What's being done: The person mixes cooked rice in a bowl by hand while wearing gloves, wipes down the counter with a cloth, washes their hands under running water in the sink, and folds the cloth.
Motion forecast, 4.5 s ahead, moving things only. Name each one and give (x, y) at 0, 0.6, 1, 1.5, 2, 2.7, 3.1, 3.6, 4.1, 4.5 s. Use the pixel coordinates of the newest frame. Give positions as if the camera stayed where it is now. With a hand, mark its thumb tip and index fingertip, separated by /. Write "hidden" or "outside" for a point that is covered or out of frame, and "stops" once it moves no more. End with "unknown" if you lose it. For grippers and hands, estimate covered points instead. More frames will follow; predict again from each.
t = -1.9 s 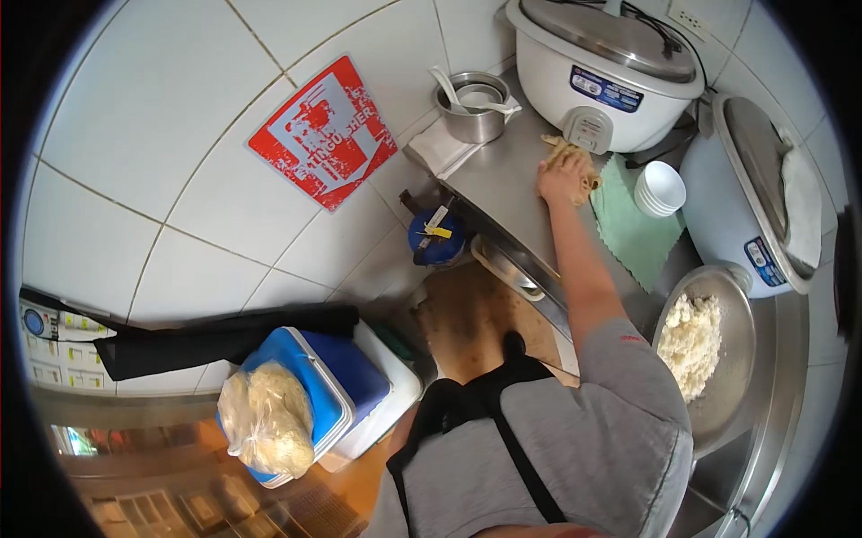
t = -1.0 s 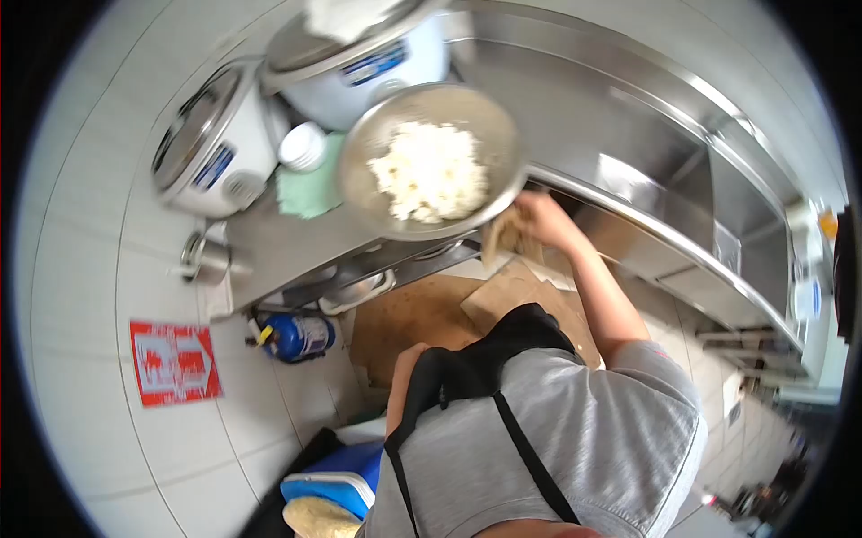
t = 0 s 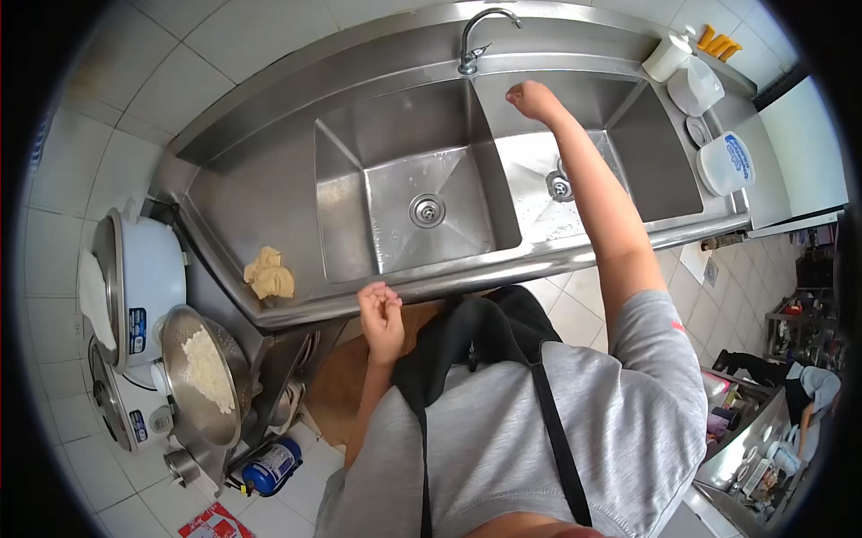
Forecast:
chrome gooseneck faucet: (477, 24) (468, 51) (479, 55) stops
left hand: (391, 300)/(383, 282) (461, 229)/(443, 229) (454, 230)/(444, 231) (453, 234)/(447, 234) (455, 234)/(448, 233) stops
right hand: (507, 96)/(510, 92) (515, 69)/(499, 60) (532, 85)/(527, 91) (516, 61)/(514, 68) (528, 81)/(523, 87) (556, 156)/(559, 155) (596, 162)/(600, 159) (589, 196)/(602, 199) (555, 121)/(554, 123) (514, 24)/(517, 26)

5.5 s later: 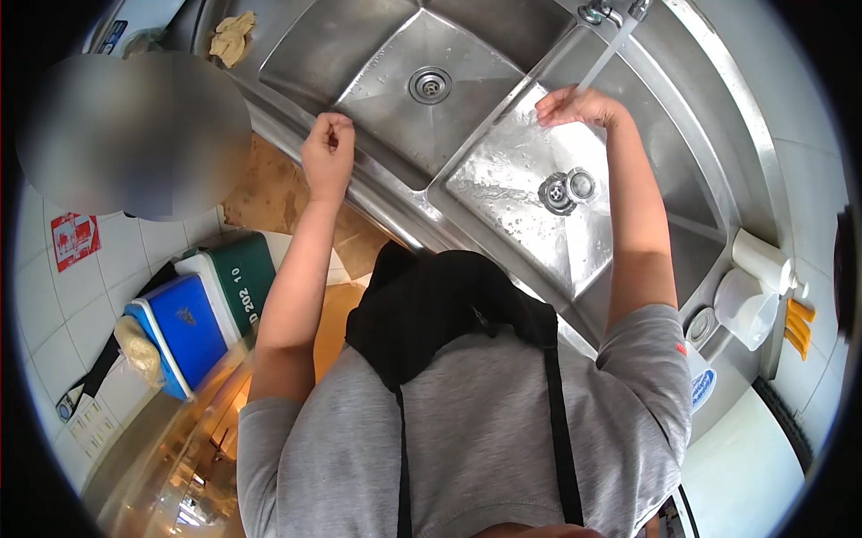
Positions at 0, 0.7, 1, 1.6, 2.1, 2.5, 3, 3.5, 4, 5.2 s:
round metal sink strainer: (579, 184) (579, 184) (579, 184) (579, 184) (579, 184) (579, 184) (579, 184) (579, 184) (581, 184) (544, 147)
chrome gooseneck faucet: (603, 11) (603, 11) (603, 11) (603, 11) (603, 11) (603, 11) (603, 11) (603, 11) (603, 11) (640, 36)
left hand: (347, 122)/(348, 127) (347, 122)/(352, 124) (345, 120)/(350, 124) (348, 121)/(354, 124) (352, 119)/(356, 124) (352, 119)/(356, 125) (348, 120)/(352, 125) (348, 121)/(353, 127) (352, 118)/(355, 125) (712, 48)/(695, 41)
right hand: (552, 113)/(542, 106) (556, 148)/(549, 147) (567, 238)/(566, 239) (575, 226)/(577, 228) (588, 247)/(589, 255) (541, 181)/(543, 178) (556, 133)/(547, 124) (612, 91)/(607, 84) (567, 171)/(579, 166) (605, 136)/(606, 132)

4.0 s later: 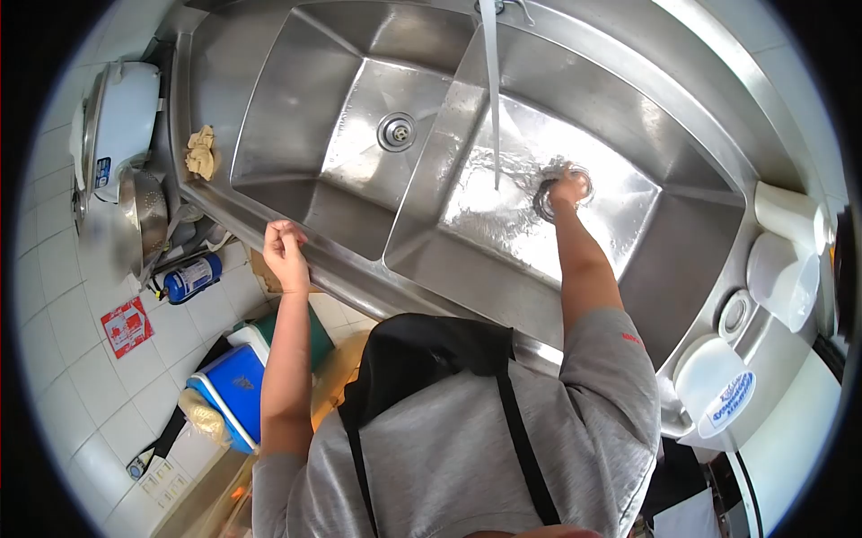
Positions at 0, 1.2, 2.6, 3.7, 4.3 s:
round metal sink strainer: (575, 184) (517, 160) stops
chrome gooseneck faucet: (492, 7) (535, 2) hidden hidden hidden
left hand: (286, 224)/(292, 228) outside (399, 270)/(396, 253) (398, 275)/(398, 264) (397, 273)/(396, 264)
right hand: (552, 177)/(565, 167) (570, 129)/(569, 125) (598, 235)/(617, 230) (579, 249)/(580, 247) (559, 213)/(555, 219)

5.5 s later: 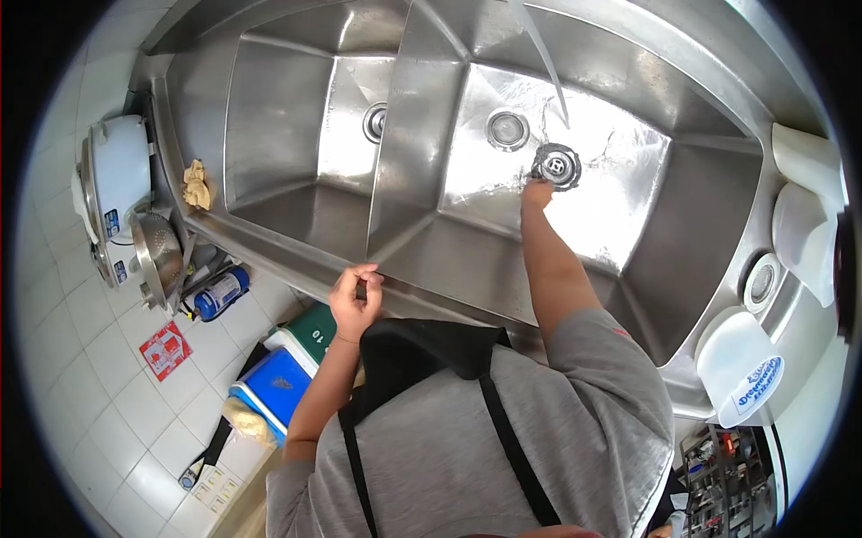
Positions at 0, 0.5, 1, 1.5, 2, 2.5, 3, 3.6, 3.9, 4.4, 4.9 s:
round metal sink strainer: (508, 130) (508, 130) (508, 130) (508, 130) (508, 130) (508, 130) (508, 130) (508, 130) (506, 128) (569, 139) (591, 144)
right hand: (536, 180)/(538, 181) (596, 161)/(597, 157) (550, 187)/(554, 187) (552, 233)/(554, 232) (533, 210)/(531, 209) (474, 192)/(469, 185) (561, 101)/(557, 97) (561, 91)/(555, 86) (509, 118)/(510, 104) (566, 141)/(583, 137) (595, 141)/(605, 140)

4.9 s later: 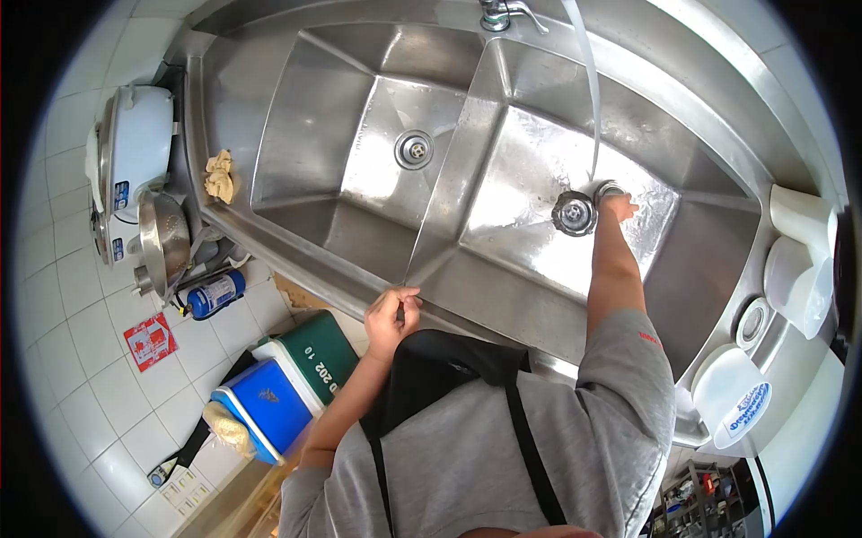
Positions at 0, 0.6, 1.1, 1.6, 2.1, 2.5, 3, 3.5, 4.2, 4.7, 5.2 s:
round metal sink strainer: (609, 195) (617, 206) (595, 234) (552, 222) (576, 212) stops
chrome gooseneck faucet: (496, 13) (496, 13) (496, 13) (496, 13) (496, 13) (496, 13) (496, 13) outside outside stops
left hand: (408, 295)/(411, 291) (410, 294)/(414, 292) (411, 292)/(414, 290) (411, 295)/(415, 292) (411, 295)/(414, 293) (409, 300)/(412, 296) (402, 308)/(405, 300) (361, 331)/(364, 324) (239, 271)/(240, 268) (229, 255)/(230, 253) (228, 254)/(229, 251)
right hand: (614, 193)/(623, 192) (561, 227)/(563, 202) (584, 240)/(607, 235) (551, 225)/(569, 214) (573, 232)/(568, 221) (588, 160)/(585, 160) (597, 102)/(583, 93) outside (454, 41)/(433, 54) (432, 30)/(398, 56) (433, 23)/(397, 51)

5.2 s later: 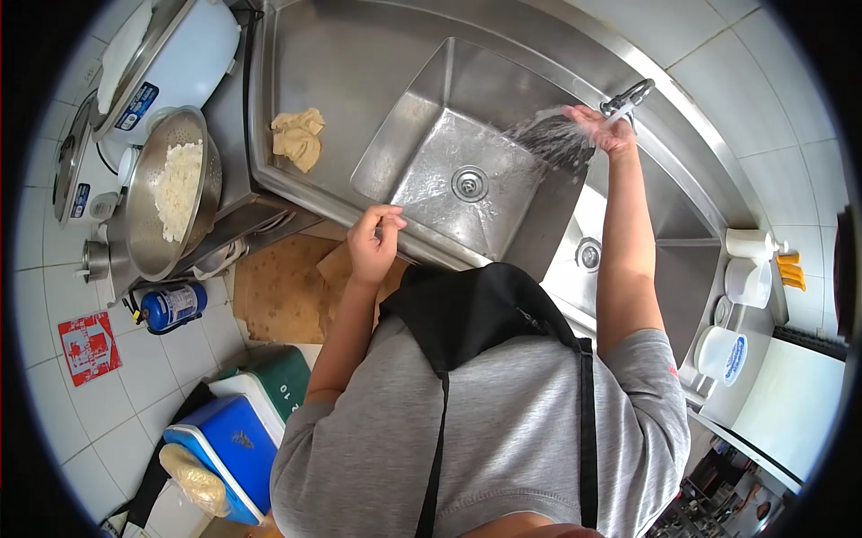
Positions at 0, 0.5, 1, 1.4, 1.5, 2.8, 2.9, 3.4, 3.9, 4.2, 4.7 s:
tan cleaning cloth: (298, 137) (298, 137) (298, 137) (298, 137) (298, 137) (298, 137) (298, 137) (298, 137) (387, 53) (328, 45) (348, 131)
chrome gooseneck faucet: (629, 97) (629, 97) (628, 101) (646, 93) (649, 94) (640, 95) stops
steel colander of cooked rice: (174, 192) (174, 192) (174, 192) (174, 192) (174, 192) (174, 192) (174, 192) (174, 192) (174, 192) (174, 192) (155, 199)
left hand: (388, 214)/(396, 210) (381, 217)/(388, 210) (396, 214)/(402, 208) (403, 245)/(409, 238) (399, 260)/(404, 252) (408, 350)/(406, 344) (396, 339)/(394, 333) (323, 325)/(318, 321) (310, 344)/(308, 344) (254, 305)/(261, 302) (162, 253)/(172, 238)
right hand: (609, 104)/(576, 107) (594, 122)/(585, 125) (648, 94)/(647, 99) (661, 107)/(665, 109) (673, 108)/(666, 107) (594, 227)/(592, 223) (584, 228)/(586, 222) (297, 108)/(305, 95) (379, 49)/(385, 39) (320, 45)/(324, 35) (347, 135)/(341, 114)

